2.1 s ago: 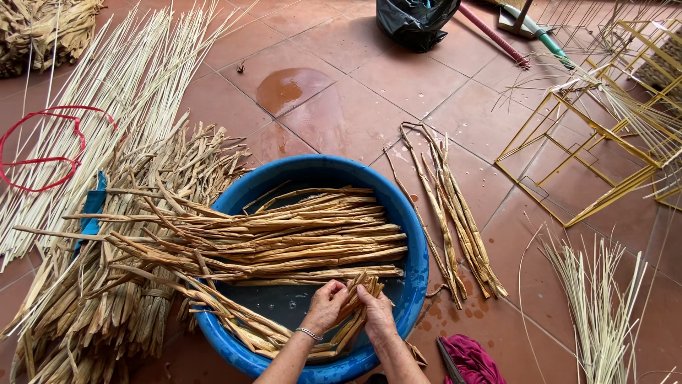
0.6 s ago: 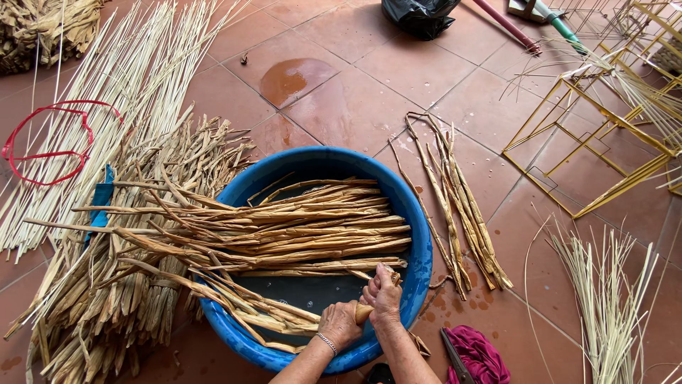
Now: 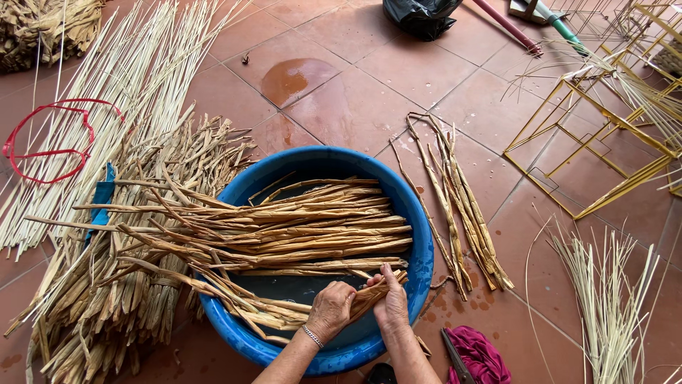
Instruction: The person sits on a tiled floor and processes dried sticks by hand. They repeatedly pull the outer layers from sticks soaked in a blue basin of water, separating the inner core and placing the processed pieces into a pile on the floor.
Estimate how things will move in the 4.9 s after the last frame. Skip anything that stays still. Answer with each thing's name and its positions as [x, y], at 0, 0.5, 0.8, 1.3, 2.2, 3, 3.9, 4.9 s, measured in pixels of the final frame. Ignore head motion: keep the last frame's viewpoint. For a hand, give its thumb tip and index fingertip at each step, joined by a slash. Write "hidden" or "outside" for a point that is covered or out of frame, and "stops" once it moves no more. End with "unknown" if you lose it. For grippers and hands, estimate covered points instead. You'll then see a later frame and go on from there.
bunch of soaked tan stalks: [288, 314] [276, 319] [288, 335] stops
soaked tan stalk: hidden [347, 287] [342, 295] [356, 282] [353, 271] [348, 285] [333, 282] hidden
left hand: [354, 293]/[353, 294] [343, 285]/[344, 288] [342, 305]/[338, 302] [346, 282]/[347, 270] [346, 271]/[344, 268] [350, 288]/[353, 279] [327, 291]/[329, 281] [311, 285]/[314, 274]
right hand: [389, 265]/[382, 269] [373, 278]/[373, 259] [375, 280]/[373, 278] [381, 290]/[378, 287] [364, 288]/[363, 282] [355, 288]/[356, 289] [381, 284]/[380, 283] [360, 290]/[357, 279]

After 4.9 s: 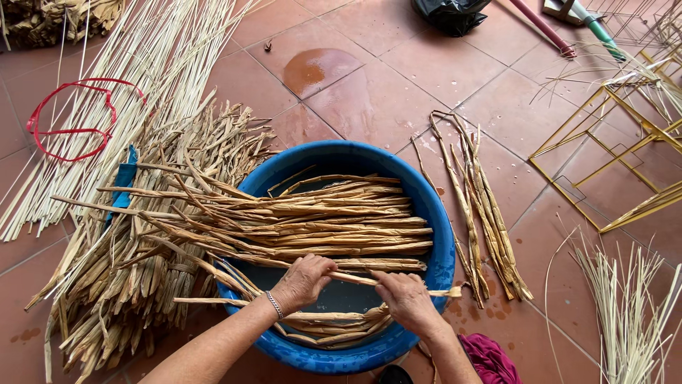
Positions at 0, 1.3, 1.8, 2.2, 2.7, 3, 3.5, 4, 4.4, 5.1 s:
soaked tan stalk: [346, 277] [359, 284] [370, 300] [372, 301] [370, 301] [349, 284] [338, 311] hidden hidden hidden
left hand: [330, 279]/[333, 268] [351, 284]/[346, 279] [369, 305]/[375, 296] [377, 309]/[380, 293] [373, 299]/[370, 298] [326, 286]/[330, 285] [312, 291]/[317, 291] [334, 273]/[333, 264] [338, 264]/[339, 262] [330, 283]/[328, 278]
right hand: [380, 288]/[377, 276] [376, 294]/[377, 289] [379, 297]/[379, 295] [381, 293]/[384, 297] [374, 298]/[373, 293] [398, 287]/[396, 278] [382, 307]/[375, 307] [379, 286]/[377, 281] [393, 275]/[390, 258] [380, 303]/[366, 296]

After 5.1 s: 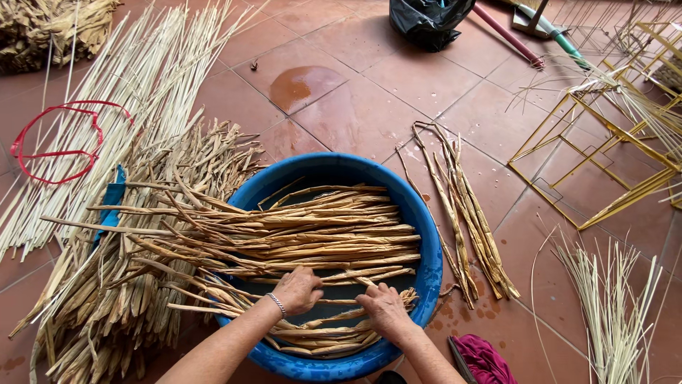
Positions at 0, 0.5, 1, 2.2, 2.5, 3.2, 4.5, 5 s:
soaked tan stalk: [328, 281] [340, 276] [340, 282] [333, 282] [331, 294] hidden hidden hidden
soaked tan stalk: hidden hidden hidden hidden hidden [334, 292] [386, 283] [362, 297]
left hand: [321, 293]/[319, 288] [335, 278]/[336, 279] [367, 289]/[366, 297] [324, 296]/[328, 283] [328, 296]/[324, 296] [316, 300]/[318, 309] [376, 292]/[367, 298] [295, 311]/[289, 309]
right hand: [371, 308]/[357, 303] [366, 285]/[361, 282] [372, 281]/[361, 279] [374, 295]/[374, 282] [349, 323]/[357, 317] [374, 264]/[360, 261] [451, 248]/[443, 248] [486, 269]/[480, 269]

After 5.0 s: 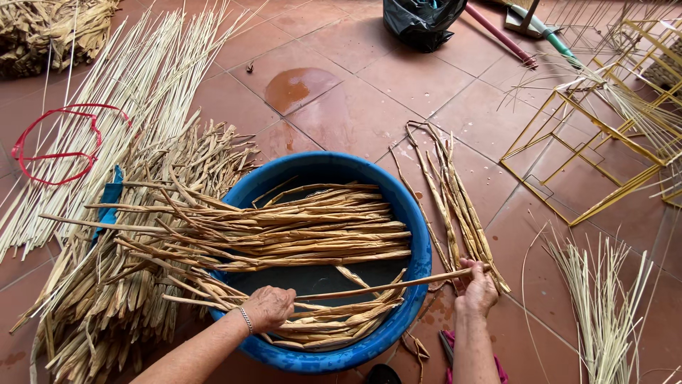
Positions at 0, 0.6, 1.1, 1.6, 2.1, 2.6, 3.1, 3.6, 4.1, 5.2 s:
soaked tan stalk: [357, 291] [353, 309] hidden hidden hidden hidden hidden hidden hidden hidden
soaked tan stalk: hidden hidden [326, 277] [330, 243] [335, 272] [338, 282] [340, 283] [341, 284] [350, 298] [323, 276]
left hand: [292, 305]/[286, 303] [305, 290]/[314, 278] [313, 279]/[314, 279] [307, 270]/[317, 230] [328, 273]/[327, 273] [331, 280]/[330, 279] [327, 283]/[326, 283] [337, 285]/[334, 279] [350, 302]/[352, 294] [297, 280]/[292, 281]
right hand: [479, 263]/[473, 263] [341, 342]/[334, 312] [373, 276]/[369, 261] [364, 275]/[361, 279] [366, 281]/[364, 287] [361, 292]/[356, 295] [359, 291]/[353, 293] [352, 294]/[350, 294] [356, 299]/[355, 296] [397, 272]/[398, 271]

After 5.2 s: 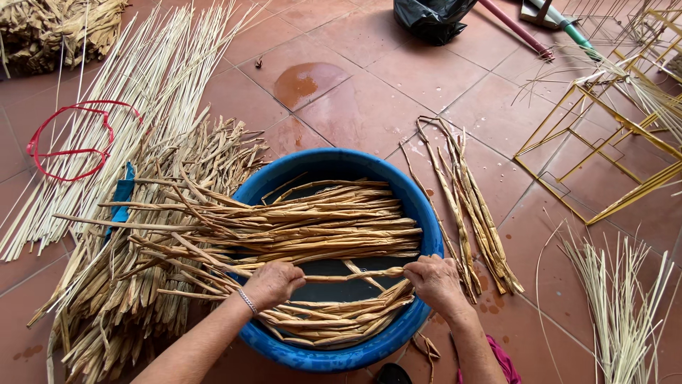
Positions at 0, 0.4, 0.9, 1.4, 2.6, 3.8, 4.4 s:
soaked tan stalk: [330, 278] [324, 299] hidden hidden hidden hidden hidden
soaked tan stalk: hidden hidden hidden [330, 252] [366, 260] [440, 248] [461, 279]
left hand: [304, 282]/[299, 283] [309, 314]/[301, 310] [318, 306]/[319, 302] [322, 266]/[322, 253] [366, 229]/[383, 234] [416, 269]/[413, 284] [416, 305]/[407, 324]
right hand: [405, 275]/[406, 274] [375, 288]/[371, 272] [359, 286]/[350, 284] [414, 255]/[409, 245] [382, 209]/[375, 206] [531, 172]/[519, 175] [638, 209]/[628, 208]

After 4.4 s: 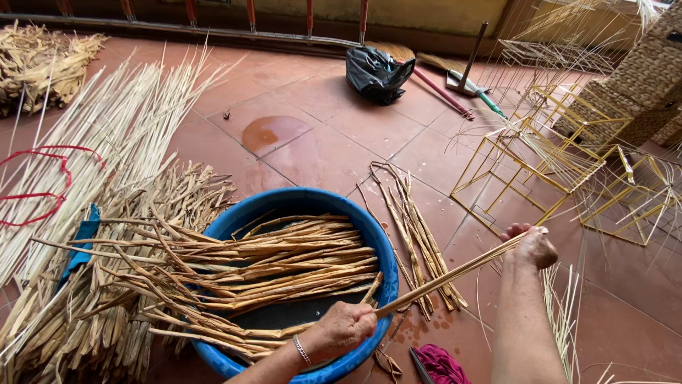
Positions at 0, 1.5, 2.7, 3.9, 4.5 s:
soaked tan stalk: hidden [282, 305] [330, 256] [351, 293] [296, 332]
left hand: [372, 318]/[365, 337] [271, 310]/[276, 307] [331, 245]/[336, 260] [311, 312]/[305, 329] [261, 327]/[261, 320]
right hand: [536, 229]/[529, 229] [319, 362]/[321, 346] [336, 228]/[326, 241] [475, 218]/[466, 222] [328, 340]/[319, 319]

